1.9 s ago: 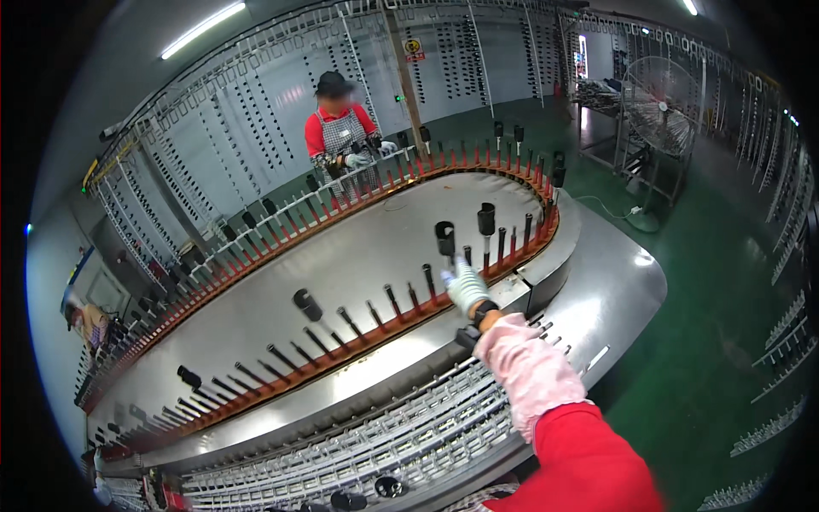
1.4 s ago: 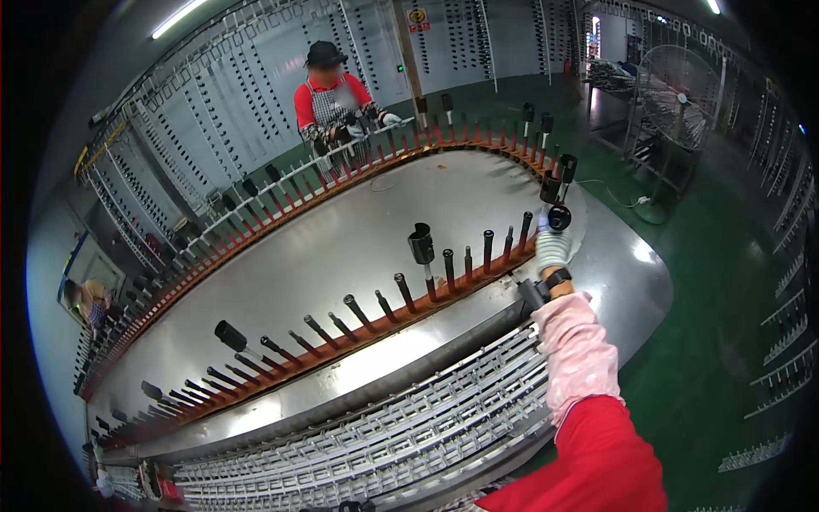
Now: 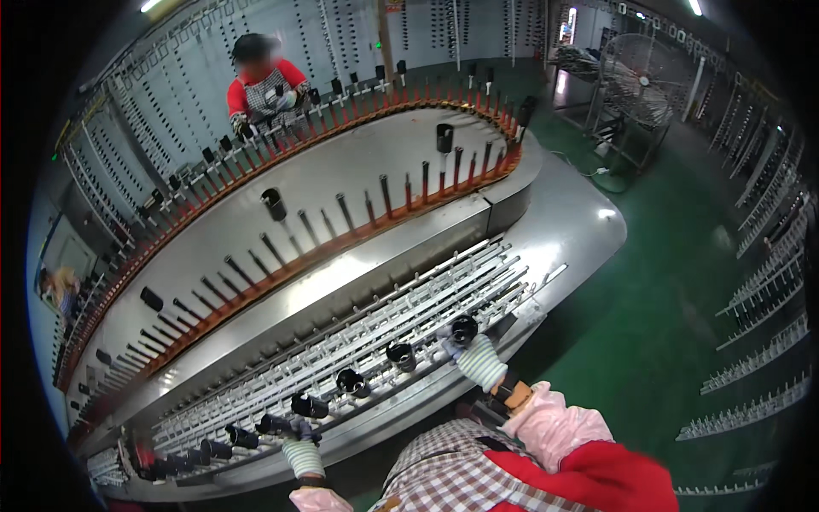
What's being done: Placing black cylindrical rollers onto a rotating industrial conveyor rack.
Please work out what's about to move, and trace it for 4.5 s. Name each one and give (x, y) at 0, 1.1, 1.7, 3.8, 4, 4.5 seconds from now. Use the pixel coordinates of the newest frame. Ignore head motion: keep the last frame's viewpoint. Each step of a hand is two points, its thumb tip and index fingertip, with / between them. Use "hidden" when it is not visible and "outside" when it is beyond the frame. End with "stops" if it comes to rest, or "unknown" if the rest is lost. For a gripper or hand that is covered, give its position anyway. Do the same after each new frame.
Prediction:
white peg rack: (320, 415) (351, 422) hidden (420, 327) (416, 320) (533, 242)
black cylindrical roller: (463, 330) (529, 210) stops
black cylindrical roller: (444, 137) (464, 126) (542, 141) (572, 122) stops
left hand: (304, 421)/(304, 421) (313, 446)/(308, 448) (311, 426)/(309, 432) (424, 314)/(410, 321) (398, 337)/(393, 340) unknown
right hand: (438, 350)/(434, 342) (440, 161)/(443, 163) (528, 146)/(530, 141) (548, 228)/(544, 224) (554, 196)/(555, 200) (582, 218)/(587, 215)

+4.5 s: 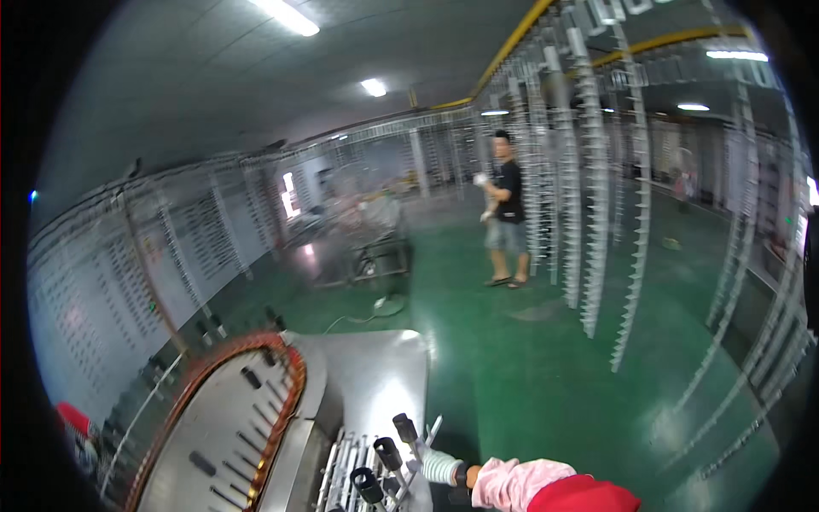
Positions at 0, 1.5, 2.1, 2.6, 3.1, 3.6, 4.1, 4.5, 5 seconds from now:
white peg rack: (394, 499) (670, 200) (679, 217) (712, 229) (712, 229) (712, 229) hidden hidden hidden
white peg rack: (740, 243) (767, 169) (696, 150) hidden outside hidden hidden hidden hidden
right hand: (419, 452)/(421, 439) (741, 328)/(741, 322) (691, 380)/(688, 374) (628, 492)/(621, 498) outside unknown

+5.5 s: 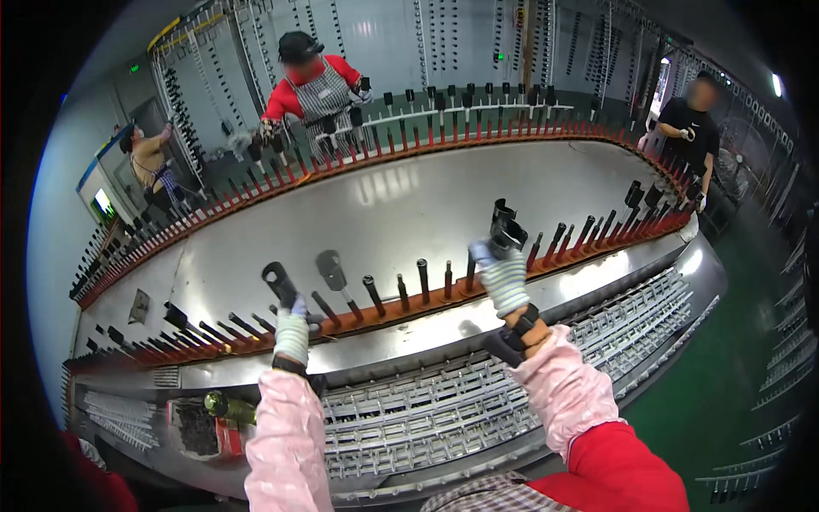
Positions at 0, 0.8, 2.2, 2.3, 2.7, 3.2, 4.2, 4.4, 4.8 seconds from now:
white peg rack: (525, 454) (494, 448) (515, 439) (513, 436) (513, 441) (536, 432) (574, 415) (582, 410) (591, 405)
black cylindrical roller: (279, 282) (286, 485) (317, 450) (317, 453) (334, 454) stops
black cylindrical roller: (511, 234) (461, 443) (431, 440) (430, 446) (497, 431) stops
black cylindrical roller: (502, 214) (429, 409) (380, 472) stops
black cylindrical roller: hidden hidden (534, 219) (534, 219) (482, 226) (575, 241) (579, 420) (586, 388) (594, 380)
black cylindrical roller: hidden hidden (679, 226) (679, 226) (679, 226) (574, 205) (539, 404) (556, 404) (556, 404)
left hand: (294, 295)/(295, 295) (317, 475)/(319, 464) (349, 462)/(343, 460) (347, 463)/(341, 460) (339, 470)/(337, 467) (327, 471)/(333, 469) (394, 453)/(390, 458) (403, 450)/(396, 457) (428, 453)/(428, 455)
right hand: (473, 250)/(479, 244) (404, 425)/(399, 414) (431, 467)/(431, 459) (437, 471)/(432, 462) (467, 260)/(473, 246) (548, 238)/(547, 237) (542, 425)/(536, 412) (564, 403)/(560, 398) (571, 408)/(565, 405)

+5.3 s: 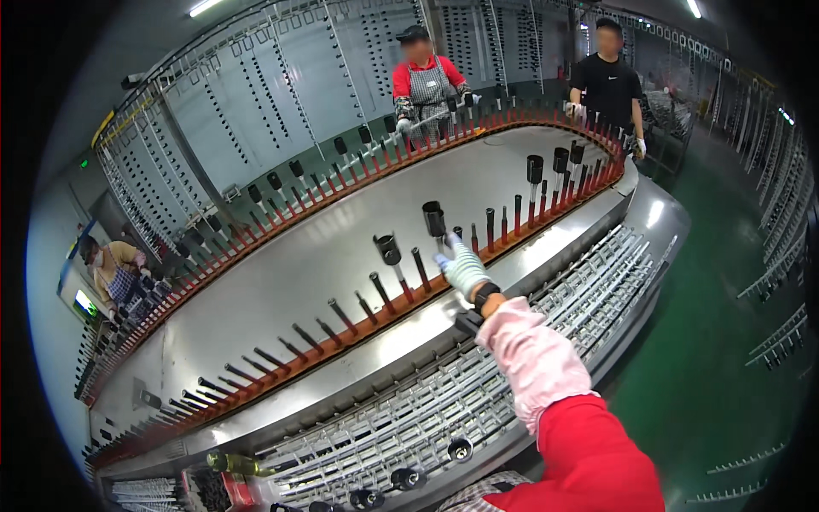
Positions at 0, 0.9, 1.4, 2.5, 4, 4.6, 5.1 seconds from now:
white peg rack: (499, 435) (503, 467) (483, 437) (548, 394) stops
black cylindrical roller: (434, 218) (542, 173) (577, 407) (580, 374) (572, 377) stops
black cylindrical roller: (561, 159) (531, 156) (545, 377) (532, 410) stops
black cylindrical roller: (535, 168) (535, 168) (535, 168) (535, 168) (609, 360) (558, 360) (634, 342)
black cylindrical roller: hidden hidden hidden hidden (666, 238) (632, 314) (653, 311)
black cylindrical roller: hidden hidden hidden hidden (646, 291) (613, 344) (609, 306)
left hand: outside/(319, 511) outside/(323, 507) (310, 503)/(308, 500) (400, 313)/(397, 308) (611, 359)/(598, 356) (559, 368)/(553, 371) (609, 377)/(594, 376)
right hand: (444, 254)/(451, 239) (516, 181)/(517, 184) (532, 386)/(514, 385) (548, 390)/(532, 377) (612, 285)/(601, 284) (591, 346)/(583, 340) (601, 328)/(595, 321)

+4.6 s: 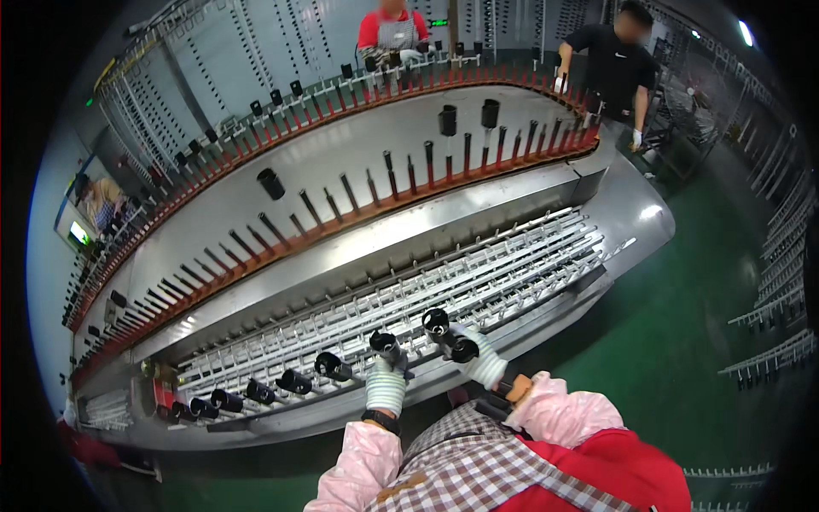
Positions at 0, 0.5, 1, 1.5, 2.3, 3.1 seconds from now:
black cylindrical roller: (383, 343) (413, 359) stops
black cylindrical roller: (436, 321) (464, 328) stops
black cylindrical roller: (463, 348) (481, 301) (480, 330) stops
black cylindrical roller: (490, 113) (490, 113) (392, 143) (461, 114) (583, 245) (543, 303)
black cylindrical roller: hidden hidden (600, 99) (575, 110) (624, 186) (605, 259)
black cylindrical roller: hidden hidden hidden hidden (584, 176) (469, 298)
left hand: (403, 353)/(400, 354) (412, 387)/(406, 377) (392, 166)/(383, 169) (408, 161)/(404, 162) (564, 292)/(557, 291) (523, 322)/(518, 321)
right hand: (447, 340)/(441, 330) (474, 323)/(473, 313) (555, 240)/(545, 225) (556, 128)/(557, 129) (584, 194)/(570, 181) (582, 283)/(579, 280)

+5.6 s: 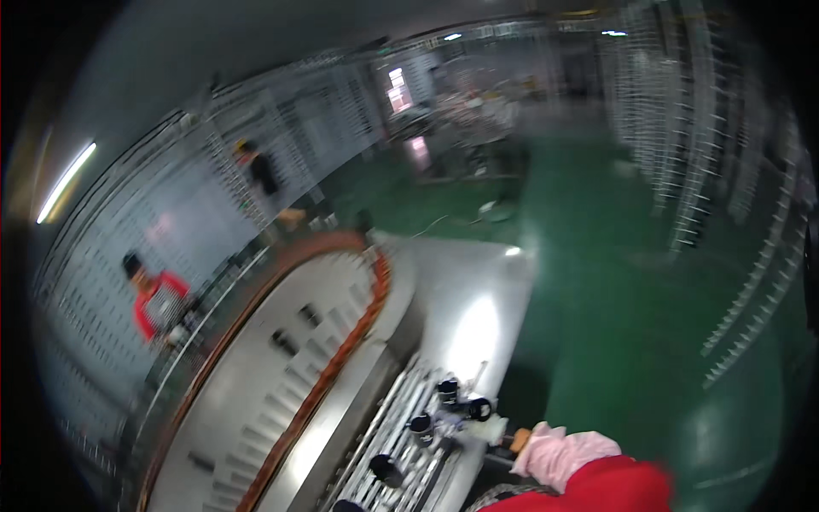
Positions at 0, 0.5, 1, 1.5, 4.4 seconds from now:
white peg rack: (377, 502) outside hidden hidden hidden
black cylindrical roller: (479, 410) (603, 481) hidden hidden outside
left hand: outside outside (732, 469)/(724, 469) unknown
right hand: (454, 419)/(439, 412) (585, 477)/(585, 472) unknown

